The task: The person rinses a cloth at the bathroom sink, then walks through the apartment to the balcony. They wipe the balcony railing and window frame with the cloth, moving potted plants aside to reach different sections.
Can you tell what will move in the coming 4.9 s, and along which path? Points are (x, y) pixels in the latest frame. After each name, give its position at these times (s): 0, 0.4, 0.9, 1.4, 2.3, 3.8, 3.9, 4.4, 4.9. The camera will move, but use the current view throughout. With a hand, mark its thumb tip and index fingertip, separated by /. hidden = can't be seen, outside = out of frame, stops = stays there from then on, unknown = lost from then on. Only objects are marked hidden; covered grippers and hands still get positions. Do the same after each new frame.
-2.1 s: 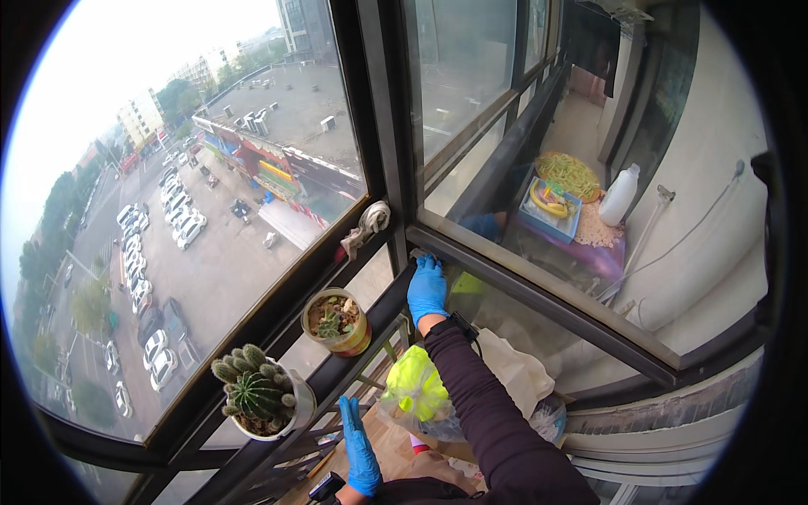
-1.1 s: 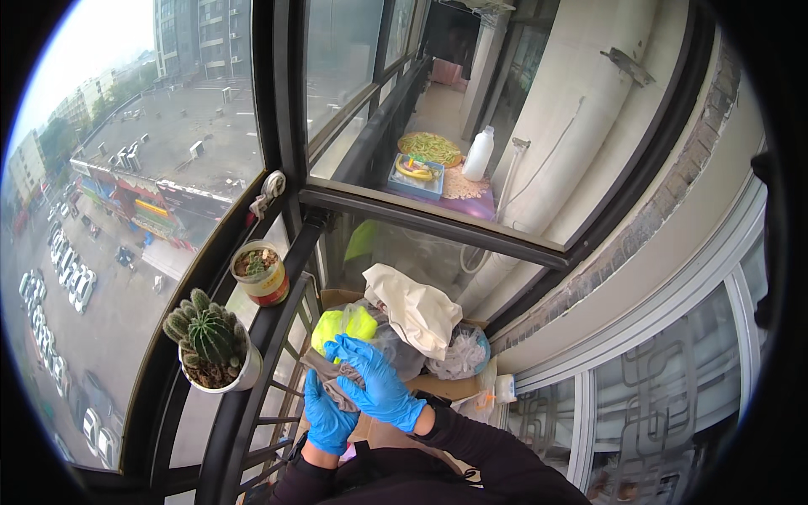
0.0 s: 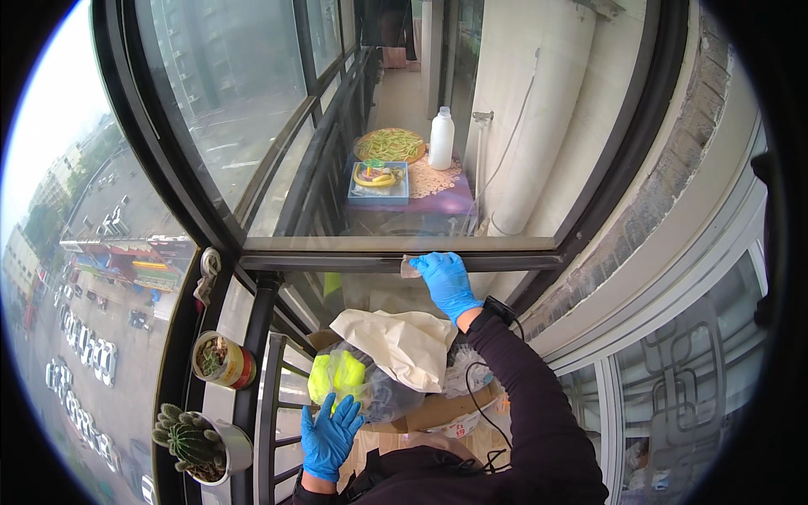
grey-brown cleaning cloth: (409, 266) (523, 263) (546, 258) (459, 262) hidden (506, 262) (522, 264) (549, 260) (365, 366)
right hand: (423, 272)/(415, 264) (532, 262)/(531, 260) (545, 261)/(547, 261) (460, 272)/(463, 266) (252, 265)/(256, 263) (509, 266)/(516, 261) (525, 267)/(532, 261) (556, 254)/(556, 260) (378, 358)/(367, 353)

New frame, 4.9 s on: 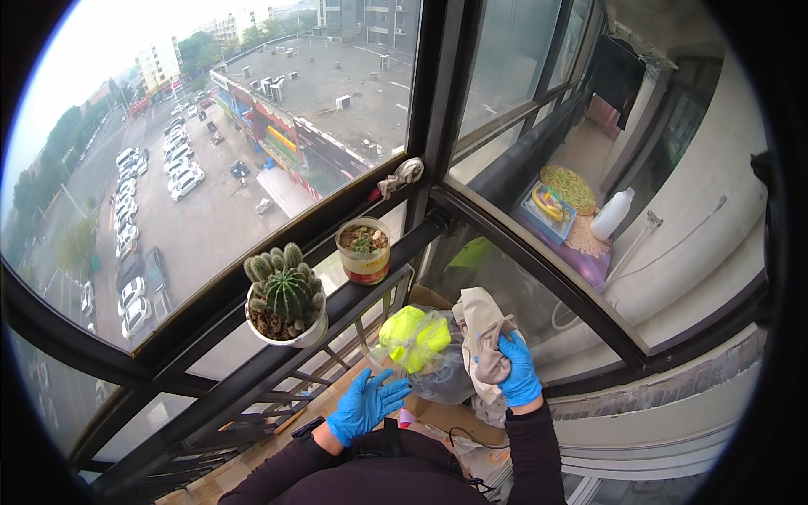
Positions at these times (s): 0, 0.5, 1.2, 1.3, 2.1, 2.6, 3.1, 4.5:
grey-brown cleaning cloth: (484, 338) (378, 393) (309, 419) (302, 421) (221, 396) (205, 416) (193, 433) (175, 441)
left hand: (365, 369)/(394, 371) (341, 377)/(376, 373) (285, 409)/(309, 397) (271, 416)/(304, 403) (211, 480)/(228, 465) outside/(208, 504) (195, 496)/(207, 480) outside/(206, 494)
right hand: (500, 339)/(492, 329) (380, 375)/(365, 361) (303, 430)/(294, 404) (293, 434)/(283, 411) (217, 399)/(212, 380) (150, 473)/(132, 451) (197, 431)/(176, 411) (178, 440)/(172, 429)

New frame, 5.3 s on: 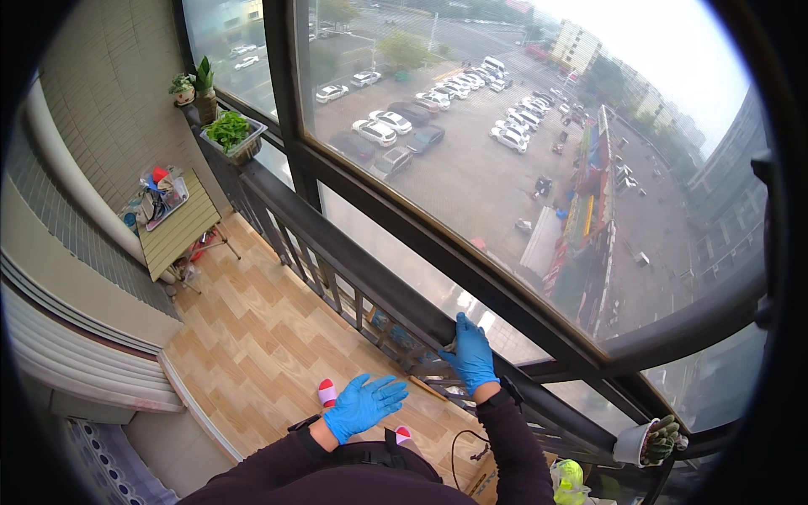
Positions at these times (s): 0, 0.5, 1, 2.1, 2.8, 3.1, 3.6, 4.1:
grey-brown cleaning cloth: (452, 345) (350, 266) (357, 337) (273, 302) (227, 305) (231, 328) (243, 334) (258, 345)
left hand: (367, 374)/(394, 378) (280, 336)/(309, 339) (347, 337)/(371, 330) (249, 282)/(271, 285) (232, 305)/(247, 290) (254, 310)/(276, 297) (266, 321)/(292, 299) (285, 336)/(308, 310)
right hand: (443, 349)/(462, 313) (339, 262)/(352, 237) (375, 334)/(362, 290) (202, 335)/(204, 298) (237, 228)/(244, 200) (248, 210)/(255, 186) (223, 186)/(230, 169) (201, 212)/(209, 195)

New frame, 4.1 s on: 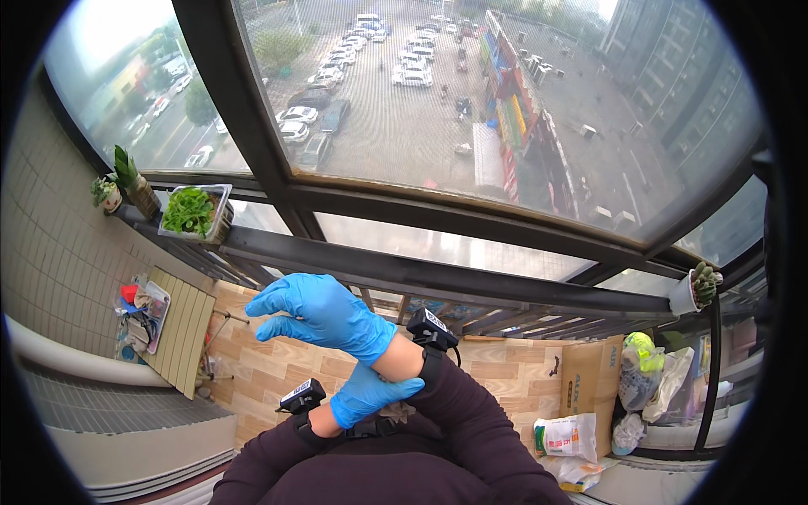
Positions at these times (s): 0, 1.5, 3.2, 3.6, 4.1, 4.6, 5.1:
grey-brown cleaning cloth: (395, 410) (471, 307) hidden (391, 269) (382, 262) (253, 259) (332, 254)
left hand: (422, 387)/(409, 348) (348, 324)/(375, 319) (297, 319)/(320, 317) (286, 312)/(309, 307) (283, 328)/(304, 322) (245, 336)/(266, 329) (280, 328)/(301, 320)
right hand: (260, 336)/(251, 309) (488, 317)/(494, 296) (470, 267)/(474, 276) (386, 254)/(398, 266) (361, 268)/(383, 263) (254, 258)/(260, 221) (343, 267)/(344, 238)

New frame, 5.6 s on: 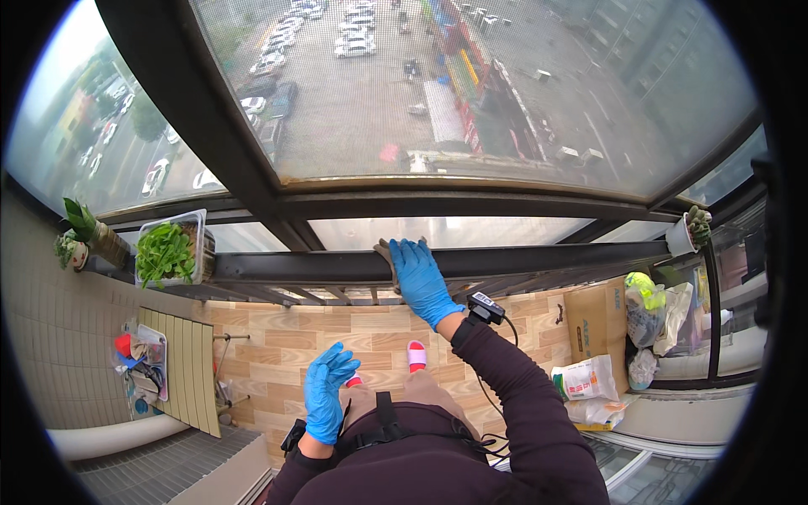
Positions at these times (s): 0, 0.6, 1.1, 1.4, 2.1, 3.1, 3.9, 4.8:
grey-brown cleaning cloth: (385, 256) (378, 254) (552, 252) (551, 250) (561, 248) (580, 263) (624, 259) (605, 297)
left hand: (322, 363)/(335, 345) (333, 260)/(325, 234) (327, 255)/(325, 243) (325, 255)/(323, 244) (309, 249)/(308, 240) (499, 249)/(492, 229) (539, 242)/(529, 234) (534, 247)/(530, 237)
right hand: (396, 275)/(393, 240) (390, 266)/(390, 237) (559, 262)/(560, 236) (553, 264)/(560, 236) (564, 263)/(567, 236) (592, 253)/(578, 248) (632, 262)/(629, 248) (616, 308)/(608, 289)

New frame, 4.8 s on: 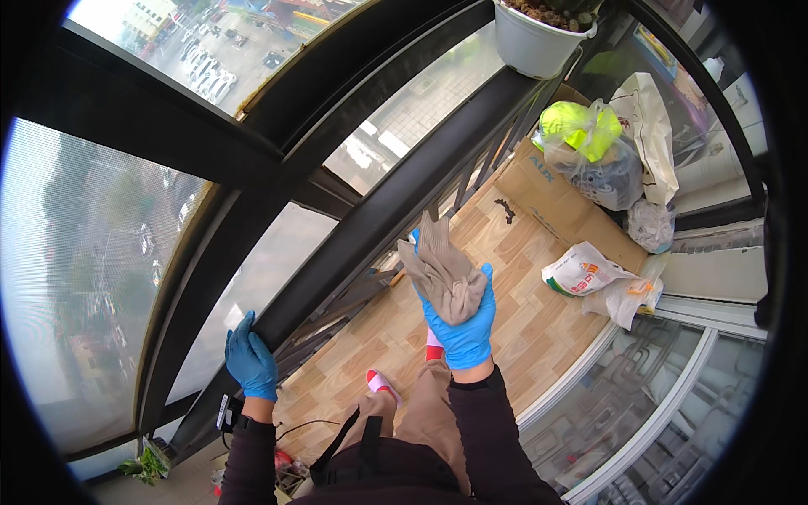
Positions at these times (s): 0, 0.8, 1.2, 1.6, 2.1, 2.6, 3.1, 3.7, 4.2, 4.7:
grey-brown cleaning cloth: (443, 271) (499, 131) (400, 232) (449, 187) (334, 326) (406, 285) (411, 324) (464, 200) (479, 142) (576, 60)
left hand: (251, 333)/(250, 316) (252, 335)/(251, 316) (251, 332)/(250, 316) (261, 334)/(257, 318) (269, 328)/(263, 314) (281, 322)/(271, 309) (281, 318)/(272, 305) (265, 317)/(261, 306) (354, 214)/(336, 197) (372, 204)/(362, 194)
right hand: (483, 268)/(443, 252) (517, 111)/(505, 110) (417, 201)/(399, 204) (467, 166)/(445, 158) (348, 298)/(326, 293) (433, 254)/(387, 250) (460, 307)/(401, 290) (493, 185)/(457, 175) (483, 122)/(479, 117) (583, 54)/(575, 42)

